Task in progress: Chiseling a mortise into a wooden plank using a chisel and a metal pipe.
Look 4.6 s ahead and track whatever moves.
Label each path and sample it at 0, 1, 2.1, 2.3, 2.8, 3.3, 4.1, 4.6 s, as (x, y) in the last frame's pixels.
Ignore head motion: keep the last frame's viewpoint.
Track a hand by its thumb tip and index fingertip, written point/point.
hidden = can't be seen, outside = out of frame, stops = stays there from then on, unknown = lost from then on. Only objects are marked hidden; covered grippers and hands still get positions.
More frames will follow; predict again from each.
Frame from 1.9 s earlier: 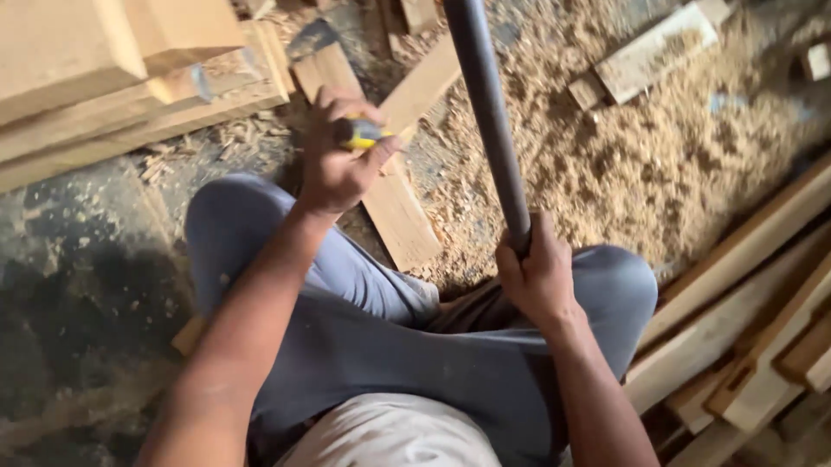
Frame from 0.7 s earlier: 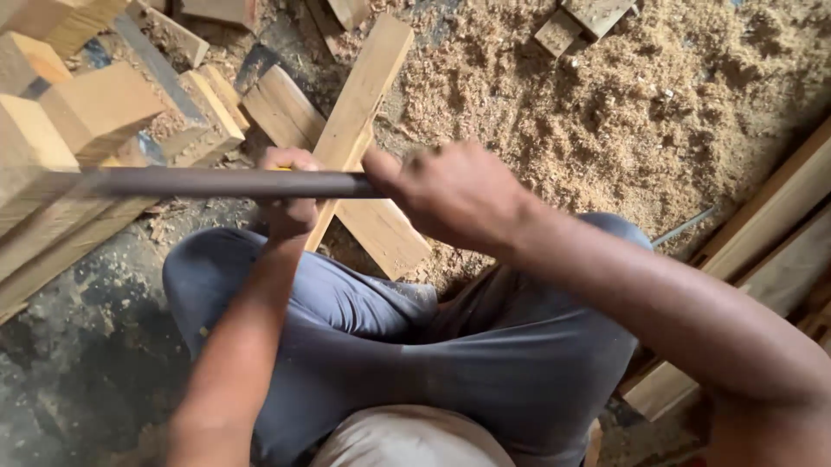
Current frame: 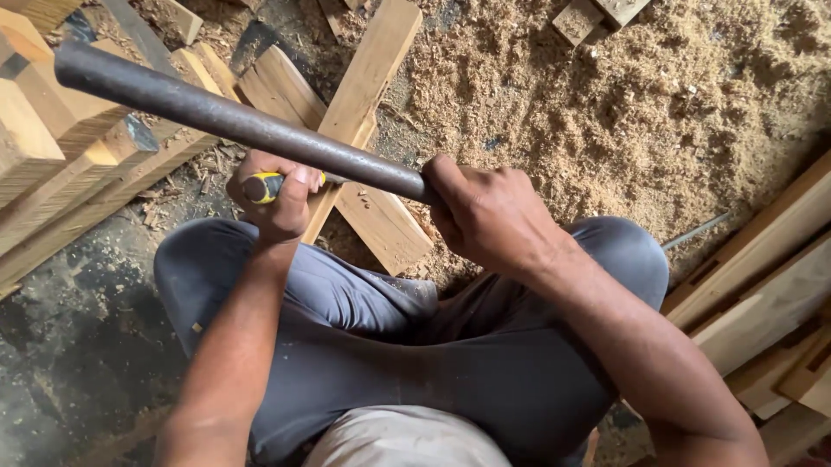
dark metal pipe: (253, 126) (231, 152) (334, 152) (343, 120) (294, 174) (296, 179) (324, 177) (291, 169)
yellow and black chisel: (286, 184) (276, 197) (282, 164) (314, 164) hidden hidden hidden hidden
left hand: (302, 167)/(296, 173) (306, 181)/(305, 172) (308, 167)/(272, 143) (337, 153)/(312, 143) (353, 139)/(336, 142) (369, 154)/(352, 156) (355, 155)/(340, 158) (315, 150)/(313, 158)
right hand: (431, 195)/(444, 189) (427, 211)/(438, 199) (467, 233)/(475, 223) (485, 246)/(495, 233) (478, 268)/(490, 252) (462, 266)/(475, 250) (446, 216)/(442, 207) (424, 219)/(427, 211)

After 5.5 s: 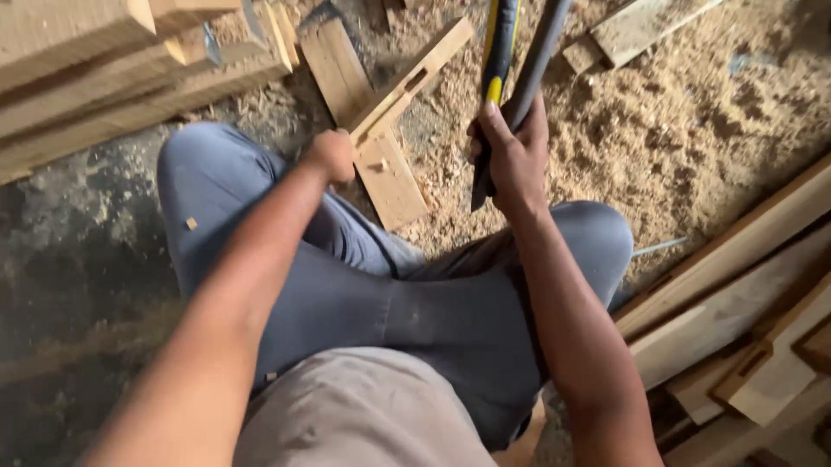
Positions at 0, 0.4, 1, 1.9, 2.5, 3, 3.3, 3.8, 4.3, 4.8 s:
dark metal pipe: (530, 78) (475, 77) (434, 81) (424, 102) (433, 102) (419, 101) (358, 86) (273, 74) (309, 109) (516, 72)
yellow and black chisel: (493, 84) (456, 119) (362, 104) (320, 114) (308, 124) (318, 116) (338, 122) (359, 132) (368, 144) (334, 106)
wooden plank with mortise slots: (383, 110) (403, 138) (422, 107) stops
left hand: (340, 177)/(334, 155) (381, 167)/(364, 154) (411, 133)/(387, 98) (349, 94)/(341, 107) (345, 107)/(332, 117) (353, 99)/(344, 100) (371, 103)/(356, 113) (388, 124)/(378, 125) (375, 108)/(368, 109) (363, 77)/(356, 94)
right hand: (487, 108)/(498, 105) (457, 143)/(467, 130) (451, 177)/(465, 140) (450, 169)/(469, 150) (455, 170)/(477, 159) (444, 175)/(469, 161) (427, 169)/(451, 103) (424, 164)/(391, 104) (447, 178)/(413, 124) (522, 124)/(545, 79)

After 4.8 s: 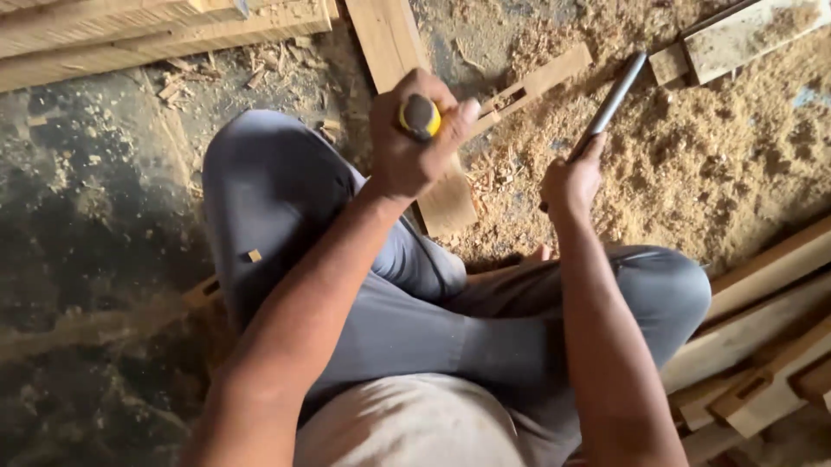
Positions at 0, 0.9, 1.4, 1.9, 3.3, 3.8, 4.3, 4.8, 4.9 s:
dark metal pipe: (599, 123) (623, 237) stops
yellow and black chisel: (419, 119) (421, 122) hidden hidden (466, 110) (613, 87) (571, 85) (470, 136) (516, 133)
wooden plank with mortise slots: (480, 119) (480, 119) (480, 119) (480, 119) (480, 119) (441, 93) (433, 83) (605, 120) (605, 120)
left hand: (468, 100)/(447, 112) (464, 107)/(445, 119) (394, 98)/(422, 41) (395, 142)/(400, 114) (506, 100)/(486, 107) (385, 136)/(380, 115) (370, 118)/(377, 63) (543, 141)/(515, 119) (548, 155)/(521, 120)
right hand: (566, 163)/(603, 124) (525, 119)/(528, 105) (431, 85)/(415, 47) (413, 118)/(394, 92) (484, 167)/(515, 115) (581, 103)/(566, 110) (535, 127)/(533, 123) (457, 194)/(445, 195) (478, 187)/(476, 173)

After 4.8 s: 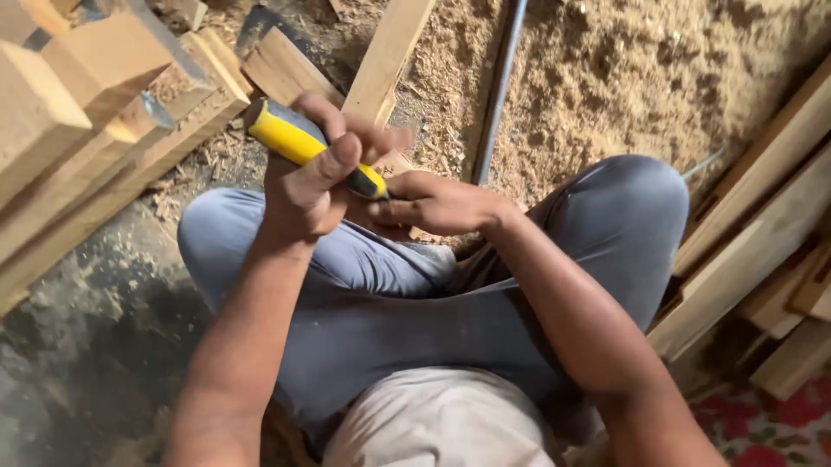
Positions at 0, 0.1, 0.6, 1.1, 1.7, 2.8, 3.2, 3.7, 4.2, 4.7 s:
yellow and black chisel: (340, 163) (349, 146) (356, 157) hidden hidden hidden hidden (367, 137) (356, 176) (361, 207)
left hand: (348, 152)/(344, 134) (380, 147)/(356, 125) (395, 157)/(377, 154) (420, 184)/(404, 140) (404, 157)/(391, 147) (393, 143)/(383, 130) (369, 137)/(370, 142) (381, 131)/(347, 95) (386, 171)/(373, 173) (388, 220)/(372, 213)
right hand: (390, 201)/(386, 206) (412, 177)/(408, 164) (491, 130)/(494, 107) (358, 143)/(355, 110) (298, 181)/(341, 171) (339, 161)/(365, 145) (304, 176)/(348, 167) (427, 134)/(423, 116) (431, 131)/(420, 113) (416, 135)/(407, 120)

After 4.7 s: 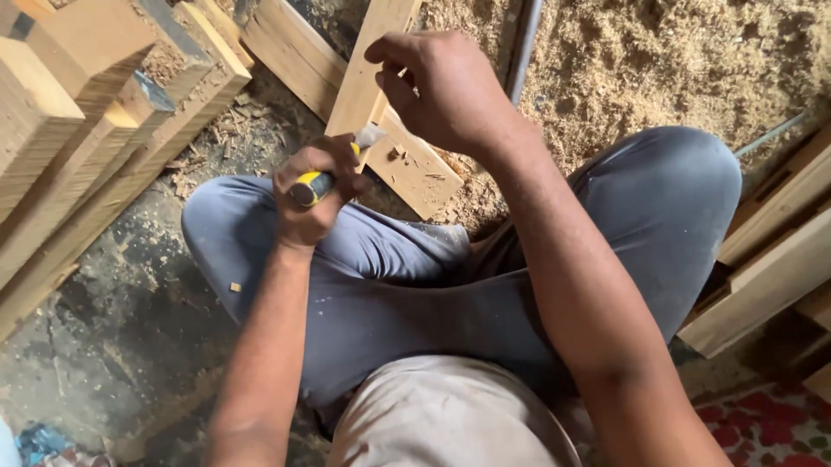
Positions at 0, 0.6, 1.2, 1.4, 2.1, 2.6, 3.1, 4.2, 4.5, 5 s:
yellow and black chisel: (332, 171) (341, 177) (333, 172) (325, 157) (295, 98) (299, 96) hidden (369, 67) (343, 37) (346, 32)
left hand: (366, 183)/(345, 177) (380, 179)/(354, 178) (380, 168)/(360, 163) (324, 141)/(329, 111) (269, 88)/(260, 61) (358, 95)/(327, 89) (329, 88)/(331, 51) (404, 0)/(399, 5) outside (294, 16)/outside
right hand: (385, 77)/(373, 57) (380, 89)/(367, 69) (331, 128)/(311, 93) (217, 222)/(212, 155) (313, 44)/(315, 13) (313, 63)/(321, 54) (169, 141)/(186, 92) outside outside (369, 104)/(376, 112)

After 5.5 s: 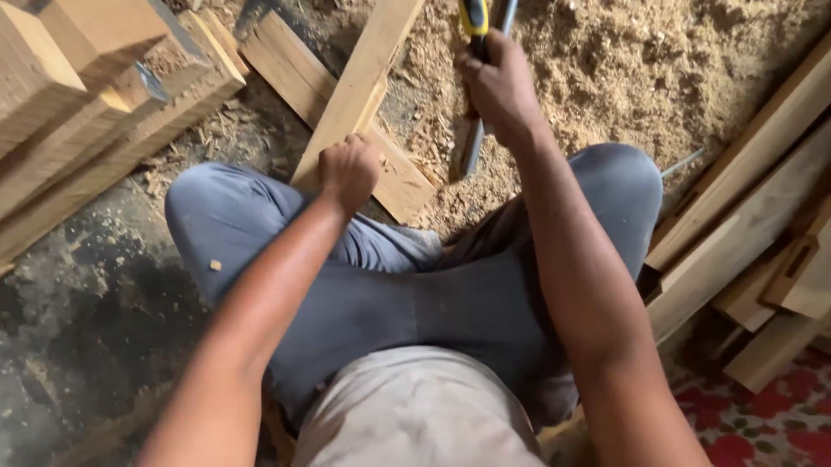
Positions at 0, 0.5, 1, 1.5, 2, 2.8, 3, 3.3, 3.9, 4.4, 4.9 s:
dark metal pipe: (487, 97) (487, 97) (487, 97) (487, 97) (487, 97) (487, 97) (487, 97) (487, 97) (450, 91) (345, 103) (293, 125)
yellow and black chisel: (476, 23) (483, 70) (519, 39) (515, 35) (514, 15) (486, 27) (323, 102) (223, 180) (272, 165) (320, 164) (293, 155)
wooden plank with mortise slots: (355, 97) (345, 118) stops
left hand: (362, 155)/(360, 155) (186, 209)/(174, 199) (230, 340)/(236, 336) (251, 365)/(287, 375) (235, 375)/(253, 367) (224, 261)/(224, 247) (140, 247)/(129, 212) (244, 171)/(236, 164) (297, 148)/(291, 164) (340, 149)/(331, 162) (323, 139)/(317, 153)
right hand: (459, 58)/(455, 55) (477, 30)/(475, 35) (500, 45)/(499, 47) (499, 45)/(496, 37) (494, 46)/(494, 41) (477, 79)/(464, 71) (369, 170)/(351, 159) (416, 178)/(381, 165) (452, 113)/(455, 119) (376, 155)/(385, 84) (365, 194)/(351, 71)

